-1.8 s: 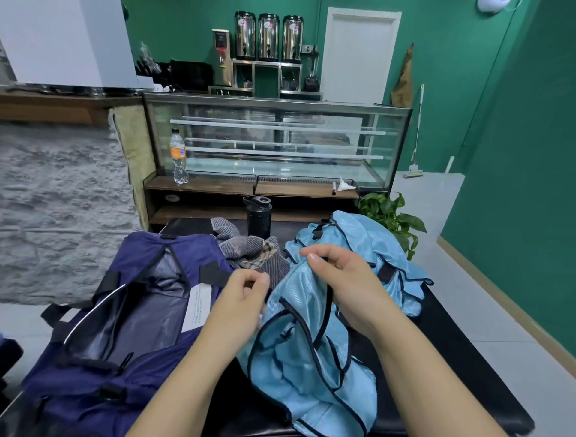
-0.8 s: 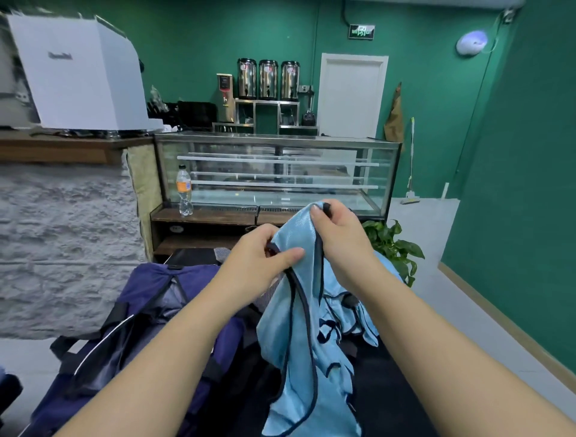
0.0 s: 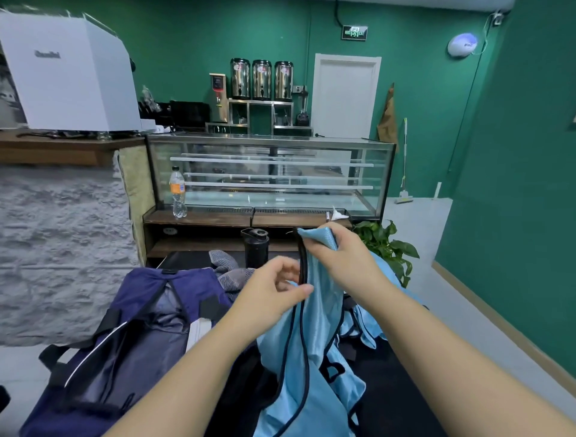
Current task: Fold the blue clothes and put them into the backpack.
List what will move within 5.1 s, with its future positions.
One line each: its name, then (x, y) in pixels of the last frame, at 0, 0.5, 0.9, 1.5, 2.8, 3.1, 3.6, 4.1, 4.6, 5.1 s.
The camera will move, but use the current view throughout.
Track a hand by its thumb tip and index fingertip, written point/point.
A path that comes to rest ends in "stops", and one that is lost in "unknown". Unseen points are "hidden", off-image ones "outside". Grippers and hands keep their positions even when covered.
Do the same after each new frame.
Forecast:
light blue vest with black trim: (308, 347) (296, 360) (281, 321) (294, 344) (301, 347) (302, 350) (304, 357) (298, 368) (296, 374) (299, 364)
left hand: (310, 288)/(303, 271) (268, 301)/(276, 297) (227, 281)/(226, 276) (284, 300)/(298, 280) (287, 291)/(285, 272) (290, 278)/(268, 301) (287, 292)/(294, 284) (303, 308)/(313, 316) (294, 305)/(292, 317) (295, 306)/(290, 317)
right hand: (302, 236)/(310, 244) (305, 300)/(306, 289) (349, 291)/(342, 295) (290, 300)/(293, 276) (301, 272)/(303, 279) (313, 269)/(311, 279) (327, 277)/(335, 276) (301, 288)/(298, 289) (304, 300)/(278, 297) (317, 291)/(300, 294)

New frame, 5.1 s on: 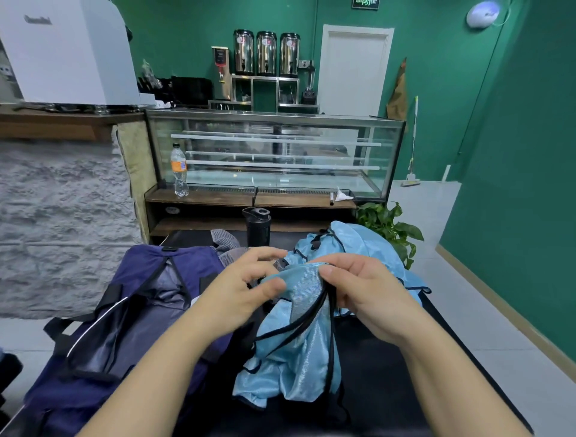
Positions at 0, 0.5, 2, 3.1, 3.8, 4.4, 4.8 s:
light blue vest with black trim: (295, 341) (313, 330) (303, 209) (324, 294) (323, 327) (301, 311) (302, 331)
left hand: (293, 281)/(288, 293) (306, 247)/(291, 258) (325, 157)/(318, 154) (293, 156)/(303, 137) (272, 283)/(281, 287) (260, 286)/(279, 282) (267, 306)/(275, 301)
right hand: (317, 268)/(298, 270) (344, 224)/(330, 229) outside/(330, 40) outside/(488, 7) (378, 175)/(373, 182) (330, 221)/(329, 229) (323, 246)/(324, 252)

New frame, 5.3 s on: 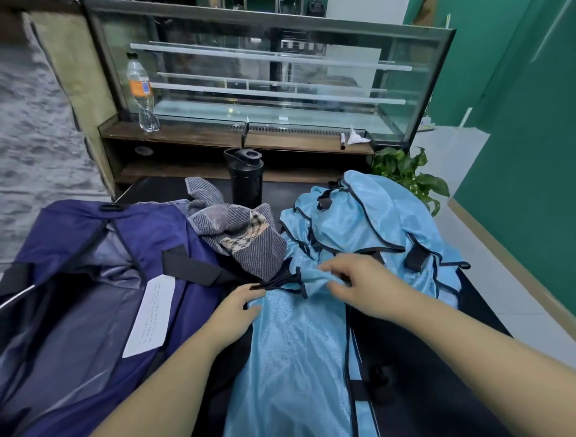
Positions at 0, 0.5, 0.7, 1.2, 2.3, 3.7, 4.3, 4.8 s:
light blue vest with black trim: (299, 360) (298, 375) (300, 371) (302, 383) (326, 418) (328, 430) (327, 433) outside
left hand: (258, 307)/(265, 292) (250, 310)/(265, 292) (250, 310)/(265, 291) (256, 304)/(261, 284) (268, 350)/(292, 340) (347, 362)/(361, 342) (331, 380)/(370, 374) (331, 435)/(337, 415)
right hand: (326, 280)/(312, 274) (322, 363)/(309, 348) (320, 317)/(325, 309) (340, 317)/(342, 317) (383, 345)/(370, 335) (393, 339)/(395, 341) (402, 352)/(394, 335) (383, 420)/(369, 395)

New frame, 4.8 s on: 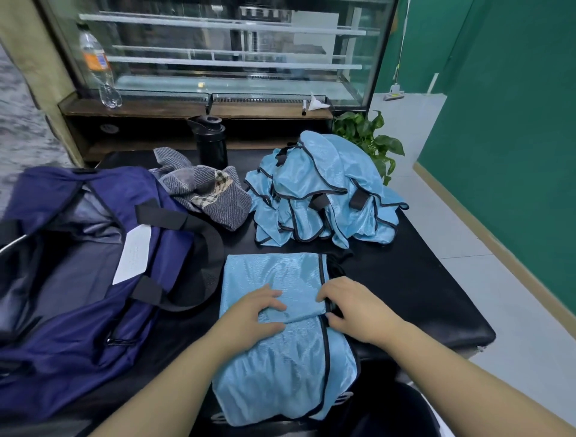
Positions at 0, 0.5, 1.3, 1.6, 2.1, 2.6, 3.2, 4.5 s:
light blue vest with black trim: (284, 336) (281, 337) (281, 334) (285, 320) (285, 302) (285, 314) (285, 313) (275, 317)
left hand: (285, 325)/(289, 310) (273, 311)/(273, 316) (242, 264)/(242, 261) (233, 233)/(235, 235) (222, 272)/(236, 264) (218, 351)/(244, 347) (250, 283)/(258, 282) (233, 346)/(249, 327)
right hand: (324, 311)/(315, 297) (308, 297)/(319, 305) (318, 273)/(322, 266) (318, 240)/(322, 234) (342, 276)/(339, 264) (340, 347)/(349, 336) (300, 362)/(292, 339) (320, 370)/(298, 340)

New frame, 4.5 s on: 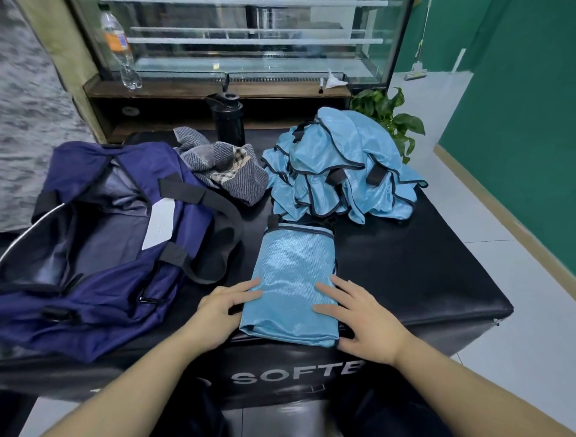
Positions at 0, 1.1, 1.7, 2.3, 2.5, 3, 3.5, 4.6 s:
light blue vest with black trim: (292, 284) (291, 293) (288, 289) (233, 288) (197, 259) (133, 219) (116, 214) (120, 211)
left hand: (253, 309)/(268, 290) (258, 291)/(258, 308) (259, 290)/(243, 297) (235, 256)/(215, 235) (203, 237)/(181, 220) (104, 220)/(80, 207) (82, 218)/(93, 210) (158, 228)/(160, 211)
right hand: (335, 334)/(314, 306) (324, 287)/(329, 297) (324, 272)/(333, 274) (231, 250)/(234, 234) (204, 228)/(214, 228) (175, 201)/(183, 211) (143, 206)/(137, 211) (164, 217)/(160, 204)

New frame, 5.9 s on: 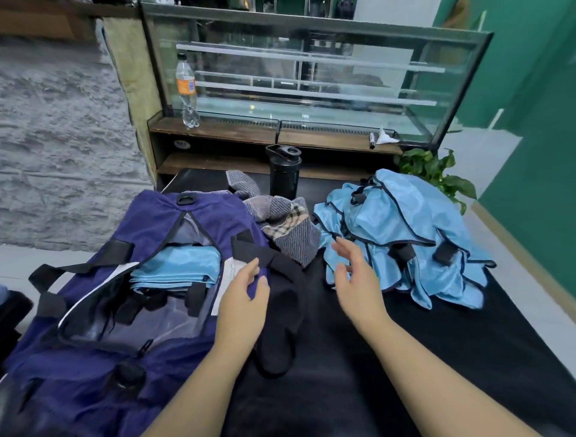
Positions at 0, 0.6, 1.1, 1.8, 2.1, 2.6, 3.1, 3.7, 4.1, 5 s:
light blue vest with black trim: (405, 216) (407, 213) (426, 225) (425, 290) (413, 316) (403, 315) (393, 309) (468, 373) outside outside
left hand: (262, 279)/(259, 261) (276, 306)/(278, 286) (321, 298)/(322, 265) (313, 324)/(334, 326) (303, 336)/(323, 324) (308, 315)/(314, 290) (291, 306)/(301, 291) (342, 261)/(337, 227) (342, 251)/(367, 234) (422, 352)/(404, 352)
right hand: (339, 263)/(333, 238) (409, 228)/(406, 235) (390, 236)/(374, 227) (381, 296)/(378, 290) (402, 300)/(389, 286) (398, 246)/(396, 229) (388, 218)/(395, 194) (404, 227)/(402, 198) (425, 261)/(430, 226) (384, 339)/(398, 331)

